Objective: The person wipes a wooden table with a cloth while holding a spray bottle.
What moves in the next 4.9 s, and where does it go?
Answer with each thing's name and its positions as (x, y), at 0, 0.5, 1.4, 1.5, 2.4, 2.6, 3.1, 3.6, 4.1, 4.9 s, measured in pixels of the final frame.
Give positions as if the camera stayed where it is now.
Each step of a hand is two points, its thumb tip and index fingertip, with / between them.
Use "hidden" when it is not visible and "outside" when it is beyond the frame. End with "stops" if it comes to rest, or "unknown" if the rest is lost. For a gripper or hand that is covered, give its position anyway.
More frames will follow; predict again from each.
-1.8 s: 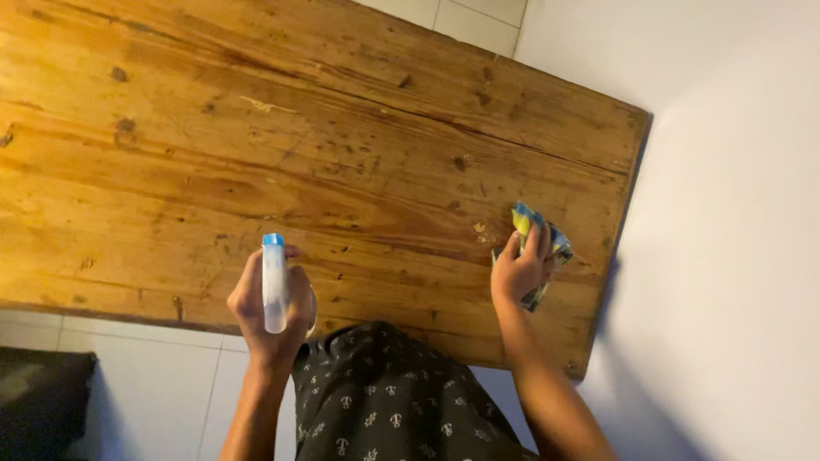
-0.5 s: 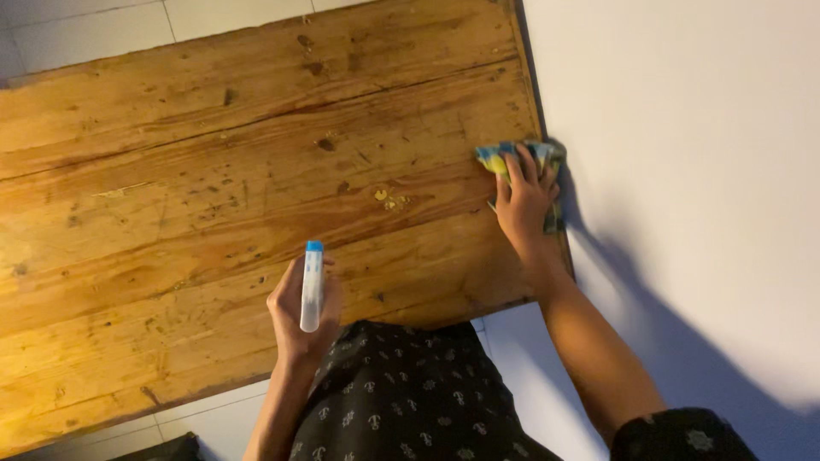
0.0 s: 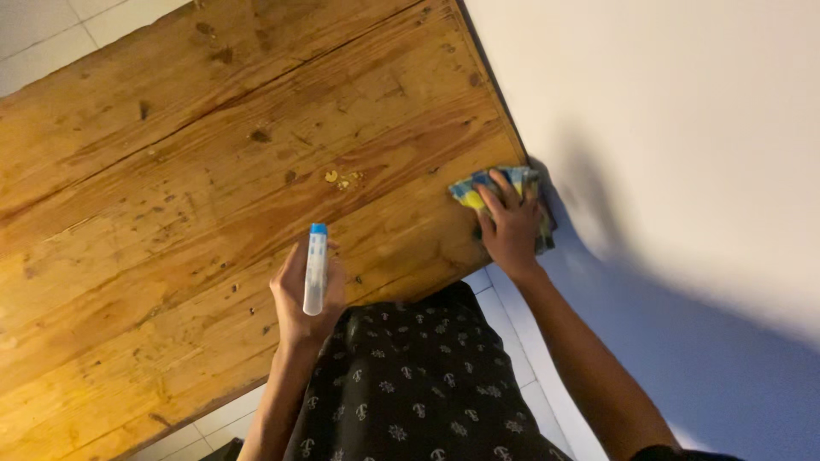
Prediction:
clear spray bottle with blue nozzle: (315, 273) (288, 292) (117, 422) (85, 456) outside outside (221, 296) (306, 242) (177, 350) outside
blue and yellow checked cloth: (506, 199) (429, 236) (315, 266) (291, 283) (86, 345) (186, 283) (426, 191) outside (268, 211) (95, 227)
left hand: (328, 263)/(329, 245) (303, 278)/(302, 263) (126, 400)/(117, 386) (91, 432)/(80, 421) outside (40, 433)/(26, 420) (236, 272)/(231, 252) (313, 220)/(302, 196) (179, 316)/(158, 303) outside
right hand: (482, 209)/(480, 186) (412, 260)/(393, 237) (304, 293)/(279, 279) (284, 307)/(254, 300) (103, 375)/(57, 382) (186, 318)/(150, 308) (398, 209)/(395, 183) outside (273, 239)/(230, 250) (135, 254)/(82, 267)

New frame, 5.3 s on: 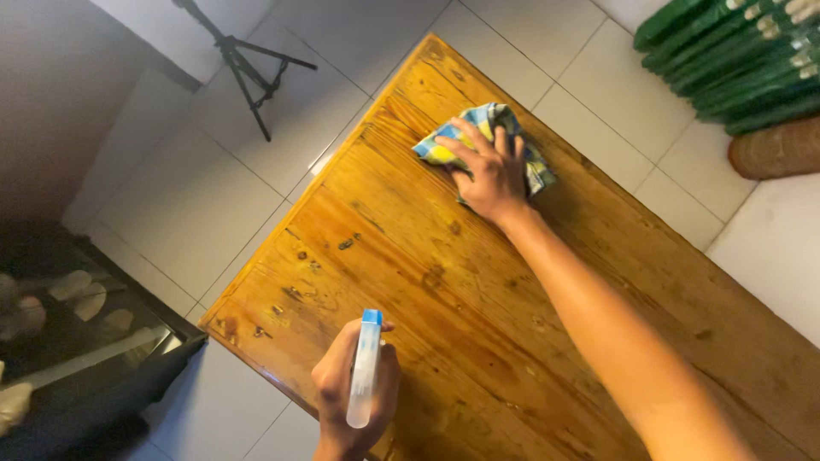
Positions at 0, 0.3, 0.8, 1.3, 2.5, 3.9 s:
clear spray bottle with blue nozzle: (365, 371) (278, 424) outside outside outside (573, 460)
blue and yellow checked cloth: (487, 146) (333, 195) (375, 359) outside outside outside
left hand: (381, 347)/(382, 326) (298, 386)/(288, 370) outside/(294, 459) outside outside outside/(596, 449)
right hand: (455, 173)/(440, 141) (318, 242)/(285, 216) (356, 396)/(332, 398) outside outside outside/(610, 444)

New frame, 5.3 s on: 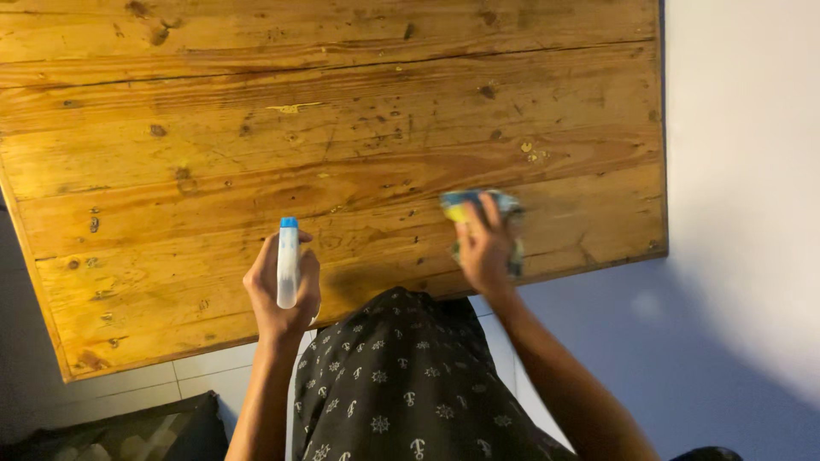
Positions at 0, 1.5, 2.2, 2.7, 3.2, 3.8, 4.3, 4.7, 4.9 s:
clear spray bottle with blue nozzle: (287, 266) (555, 222) (531, 223) (488, 227) (301, 343) outside (251, 354) (420, 259) (488, 244)
blue and yellow checked cloth: (487, 222) (654, 182) (622, 151) (639, 164) (408, 240) (95, 334) (414, 242) (588, 213) (617, 198)
left hand: (306, 254)/(305, 239) (564, 211)/(563, 198) (539, 211)/(539, 195) (500, 215)/(496, 196) (310, 311)/(297, 297) outside (266, 327)/(256, 311) (436, 246)/(435, 225) (501, 233)/(500, 216)
right hand: (460, 225)/(468, 205) (627, 191)/(635, 169) (592, 158)/(600, 137) (609, 166)/(618, 148) (402, 277)/(371, 268) (140, 375)/(74, 396) (418, 273)/(385, 266) (561, 218)/(564, 200) (590, 203)/(596, 183)

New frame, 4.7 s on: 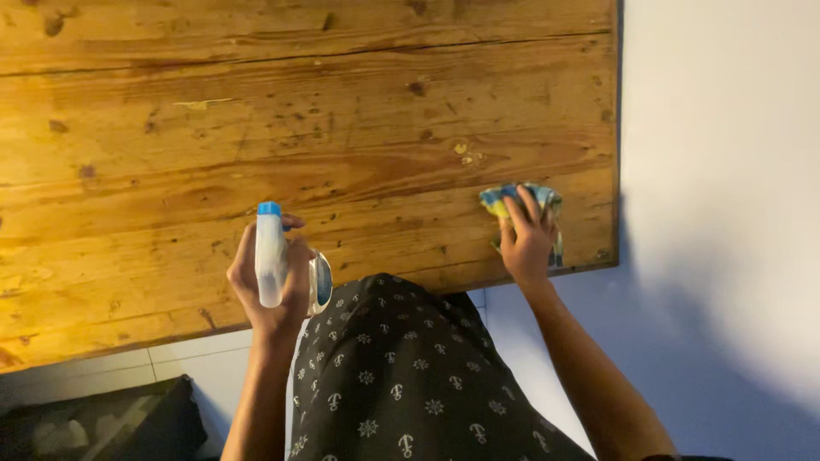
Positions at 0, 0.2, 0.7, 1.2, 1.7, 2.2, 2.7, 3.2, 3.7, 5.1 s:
clear spray bottle with blue nozzle: (272, 260) (355, 248) (437, 234) (460, 234) (485, 224) (495, 239) (420, 262) (264, 263) (247, 253) (356, 218)
blue and yellow checked cloth: (528, 215) (565, 200) (602, 179) (605, 209) (594, 200) (621, 146) (516, 194) (441, 239) (409, 151) outside
left hand: (295, 246)/(294, 224) (376, 236)/(377, 218) (456, 222)/(454, 203) (472, 223)/(475, 206) (499, 215)/(501, 197) (508, 229)/(510, 211) (436, 249)/(435, 230) (286, 248)/(286, 228) (272, 244)/(274, 220) (370, 202)/(365, 184)
right hand: (501, 218)/(504, 199) (536, 203)/(543, 182) (573, 183)/(580, 160) (576, 217)/(581, 194) (569, 210)/(573, 188) (591, 143)/(604, 121) (489, 216)/(481, 197) (419, 268)/(403, 249) (379, 164)/(374, 142) outside

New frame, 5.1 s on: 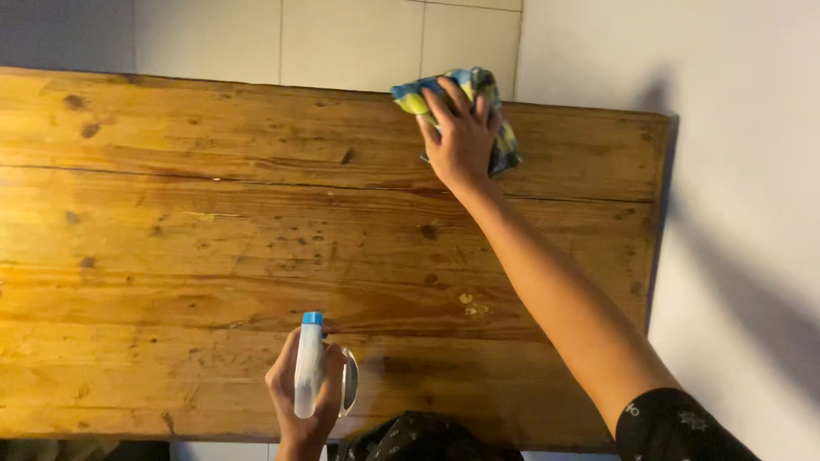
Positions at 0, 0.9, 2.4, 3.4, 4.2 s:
clear spray bottle with blue nozzle: (310, 368) (92, 433) (326, 449) (494, 422) (485, 388)
blue and yellow checked cloth: (461, 111) (115, 168) (523, 397) (616, 389) (571, 379)
left hand: (329, 350)/(327, 330) (105, 402)/(99, 389) (342, 441)/(343, 422) (512, 421)/(511, 400) (512, 381)/(496, 372)
right hand: (418, 125)/(423, 98) (117, 205)/(72, 187) (493, 415)/(488, 392) (580, 388)/(589, 371) (537, 377)/(545, 358)

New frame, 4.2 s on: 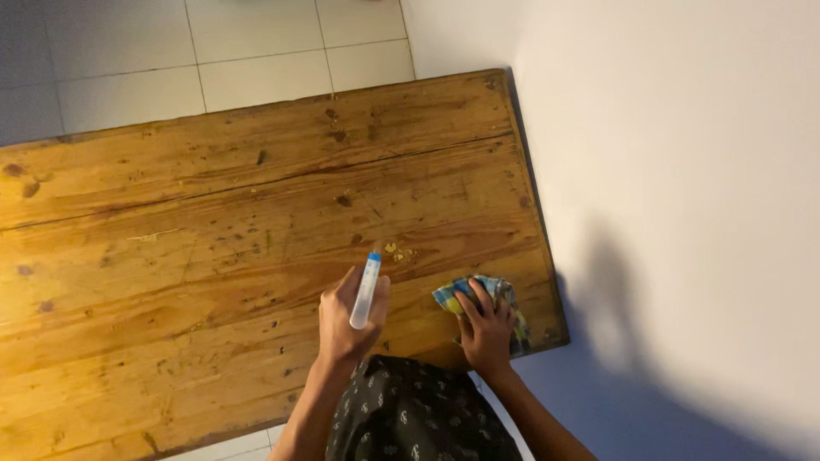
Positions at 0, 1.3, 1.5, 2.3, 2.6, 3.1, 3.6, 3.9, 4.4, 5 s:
clear spray bottle with blue nozzle: (365, 293) outside outside outside outside (285, 387) (400, 322) (379, 316) (343, 330) (370, 238)
blue and yellow checked cloth: (486, 306) (336, 314) (330, 312) (359, 297) (429, 301) (492, 315) (509, 320) (515, 323) (495, 259) (468, 100)
left hand: (383, 279)/(374, 281) outside outside outside outside (297, 386)/(295, 373) (413, 321)/(409, 310) (391, 308)/(385, 306) (355, 317)/(353, 314) (379, 235)/(376, 216)
right hand: (459, 315)/(458, 294) (317, 327)/(308, 306) (314, 325)/(304, 305) (349, 310)/(345, 290) (417, 314)/(418, 292) (477, 325)/(484, 302) (488, 326)/(492, 307) (491, 327)/(496, 307) (467, 268)/(464, 248) (444, 111)/(445, 94)

